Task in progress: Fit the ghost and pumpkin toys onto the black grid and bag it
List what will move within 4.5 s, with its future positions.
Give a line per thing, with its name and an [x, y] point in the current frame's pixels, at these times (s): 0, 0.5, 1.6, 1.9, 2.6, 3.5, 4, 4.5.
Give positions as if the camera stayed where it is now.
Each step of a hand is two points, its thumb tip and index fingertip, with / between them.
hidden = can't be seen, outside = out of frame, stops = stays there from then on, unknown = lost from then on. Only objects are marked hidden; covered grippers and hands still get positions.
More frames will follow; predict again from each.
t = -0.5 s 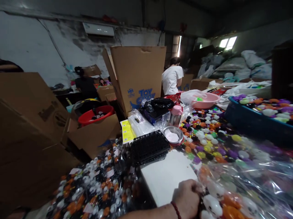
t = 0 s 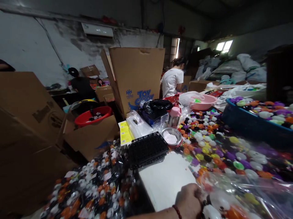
clear plastic bag: [250, 195] [262, 214] [262, 218] outside outside outside outside outside
grid filled with ghost and pumpkin toys: [227, 206] outside outside outside outside outside outside outside
left hand: [204, 199]/[203, 199] [200, 211]/[200, 210] [202, 204]/[199, 208] [194, 210]/[191, 217] outside outside outside outside

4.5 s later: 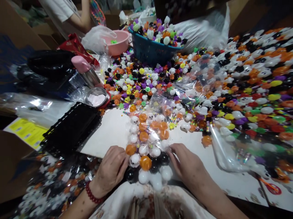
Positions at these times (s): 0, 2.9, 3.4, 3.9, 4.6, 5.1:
clear plastic bag: [149, 140] hidden hidden [151, 158] [159, 145] [161, 142]
grid filled with ghost and pumpkin toys: [148, 149] hidden hidden [150, 161] [159, 149] [160, 146]
left hand: [126, 159]/[130, 160] [101, 103]/[100, 100] [101, 99]/[99, 97] [89, 96]/[85, 97] [161, 174]/[167, 169] [162, 167]/[163, 156]

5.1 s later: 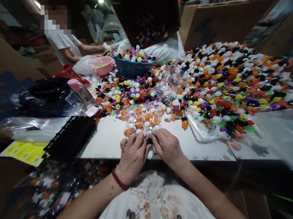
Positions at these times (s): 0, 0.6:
left hand: [147, 145]/[147, 138] [140, 144]/[142, 129]
right hand: [153, 136]/[151, 138] [149, 146]/[145, 147]

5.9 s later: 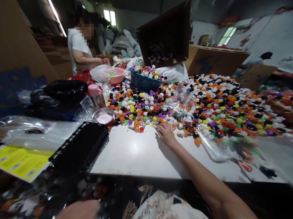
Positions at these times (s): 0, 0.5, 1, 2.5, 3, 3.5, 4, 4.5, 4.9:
black plastic grid: hidden hidden hidden hidden [90, 144] [106, 138] [166, 159] [172, 158] [173, 152]
white ghost toy: hidden hidden hidden hidden hidden [191, 143] [223, 125] [181, 139] [173, 147]

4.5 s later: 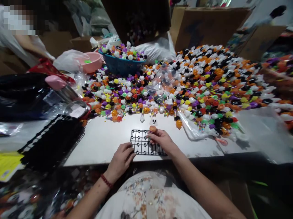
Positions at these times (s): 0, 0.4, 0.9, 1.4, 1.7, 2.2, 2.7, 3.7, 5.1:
black plastic grid: [148, 142] [149, 137] [148, 137] [147, 137] [147, 137] [147, 137] [147, 135] [148, 136] [149, 135]
white ghost toy: [154, 123] [148, 132] [140, 141] [144, 137] [146, 143] [139, 146] [129, 153] [132, 146] [134, 149]
left hand: [135, 153]/[136, 150] [135, 152]/[135, 147] [133, 151]/[134, 145] [133, 151]/[135, 145] [132, 151]/[134, 144] [132, 152]/[134, 141] [130, 150]/[133, 140] [131, 148]/[132, 139] [132, 150]/[135, 150]
right hand: [149, 135]/[150, 134] [138, 143]/[140, 142] [134, 151]/[136, 150] [132, 147]/[134, 144] [134, 146]/[136, 143] [133, 151]/[133, 149] [130, 154]/[129, 150] [166, 110]/[166, 112] [137, 142]/[133, 143]

